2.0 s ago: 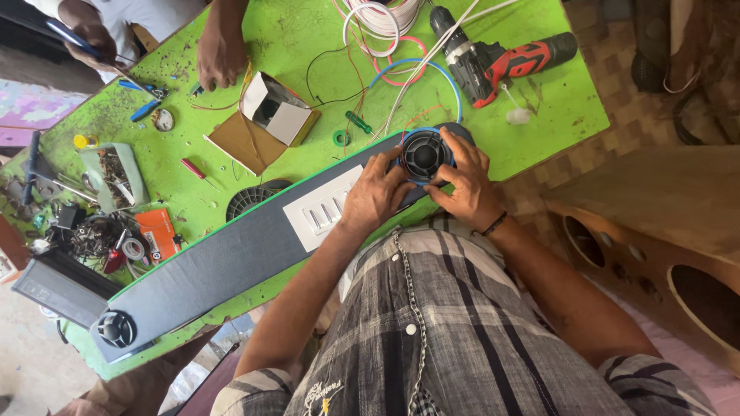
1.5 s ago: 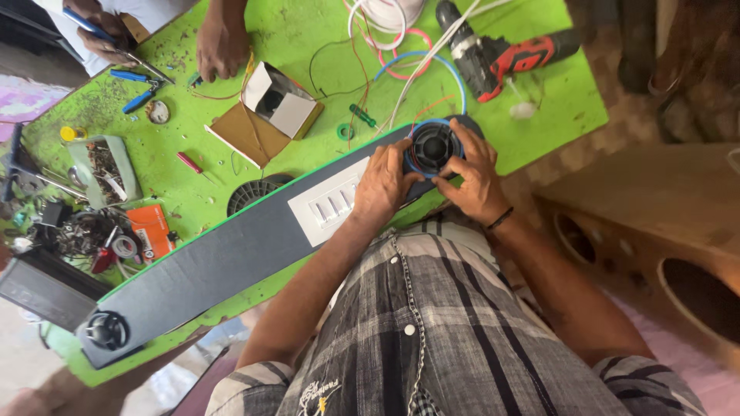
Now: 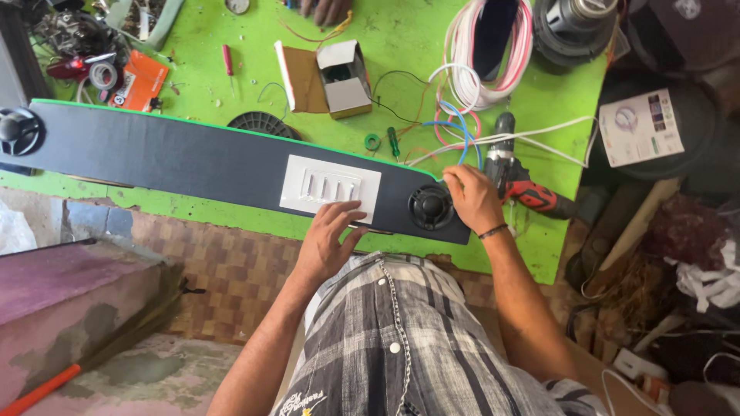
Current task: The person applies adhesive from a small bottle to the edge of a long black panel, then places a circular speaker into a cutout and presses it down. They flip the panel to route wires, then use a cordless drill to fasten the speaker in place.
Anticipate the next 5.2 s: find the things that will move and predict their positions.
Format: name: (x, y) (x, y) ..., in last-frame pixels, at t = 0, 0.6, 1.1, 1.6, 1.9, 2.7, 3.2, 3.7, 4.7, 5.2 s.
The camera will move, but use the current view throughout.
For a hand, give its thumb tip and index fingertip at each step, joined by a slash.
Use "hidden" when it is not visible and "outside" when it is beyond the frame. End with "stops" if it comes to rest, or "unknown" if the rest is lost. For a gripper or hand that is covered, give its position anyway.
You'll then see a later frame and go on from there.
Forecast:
long black panel with green edge and white switch plate: (231, 165) (220, 170) (226, 174) (213, 170) (211, 158) stops
red and black cordless drill: (517, 185) (517, 185) (517, 185) (500, 183) (509, 185) (565, 235) (331, 286) (174, 364) (58, 271) outside
metal drill bit: (498, 102) (498, 102) (498, 102) (498, 102) (498, 102) (500, 157) (291, 148) hidden hidden hidden
left hand: (364, 231)/(361, 215) (280, 173)/(275, 158) (198, 128)/(189, 113) (191, 128)/(185, 114) (215, 163)/(207, 149) (278, 194)/(274, 180) (330, 243)/(350, 220) (180, 360)/(206, 342) (62, 221)/(71, 222) outside/(13, 164)
right hand: (447, 177)/(448, 174) (449, 177)/(452, 175) (310, 173)/(317, 150) (522, 201)/(535, 181) (523, 205)/(527, 173) (597, 265)/(583, 230) (394, 322)/(380, 266) (192, 290)/(180, 281) (32, 158)/(27, 154) outside

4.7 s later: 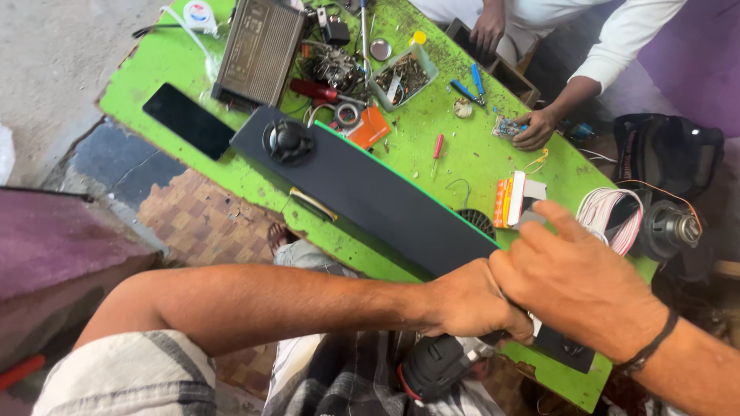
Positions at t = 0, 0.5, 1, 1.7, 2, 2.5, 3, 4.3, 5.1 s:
red and black cordless drill: (449, 358) (379, 258) (374, 215) (358, 240) (355, 225) (359, 219) (368, 215) (455, 307) (473, 291)
left hand: (527, 337)/(517, 334) (473, 256)/(463, 259) (454, 228)/(472, 215) (455, 248)/(449, 238) (437, 230)/(433, 231) (457, 230)/(450, 224) (443, 222)/(437, 222) (543, 324)/(528, 314) (539, 299)/(536, 298)
right hand: (522, 278)/(520, 273) (456, 192)/(454, 189) (497, 194)/(485, 173) (461, 206)/(461, 190) (438, 187)/(437, 181) (455, 175)/(447, 162) (442, 156)/(454, 164) (550, 273)/(538, 244) (566, 317)/(556, 296)

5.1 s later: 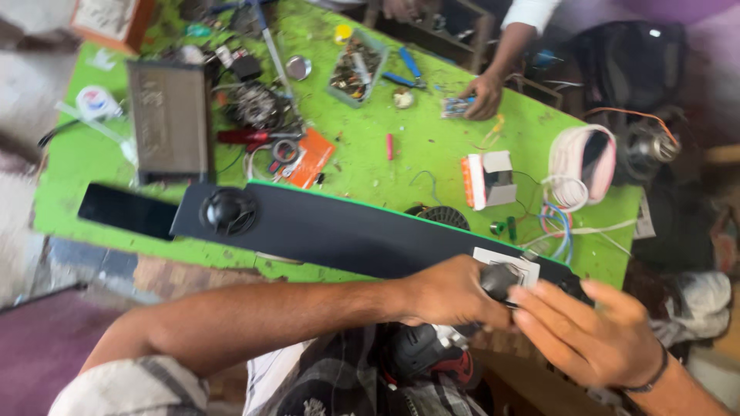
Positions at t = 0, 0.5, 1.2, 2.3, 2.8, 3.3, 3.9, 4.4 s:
red and black cordless drill: (437, 344) (454, 383) outside outside outside outside outside outside
metal drill bit: hidden (545, 324) (681, 392) (605, 268) stops
long clear plastic tray of hardware: hidden hidden hidden (635, 152) (635, 152) (635, 152) (636, 138) (637, 201)
left hand: (508, 323)/(507, 319) (512, 387)/(489, 373) outside (704, 403)/(704, 391) outside outside outside outside
right hand: (540, 331)/(525, 314) (594, 342)/(606, 317) (712, 389)/(701, 382) (606, 259)/(612, 258) (637, 269)/(631, 267) (665, 248)/(658, 249) (649, 146)/(633, 154) (663, 214)/(651, 212)

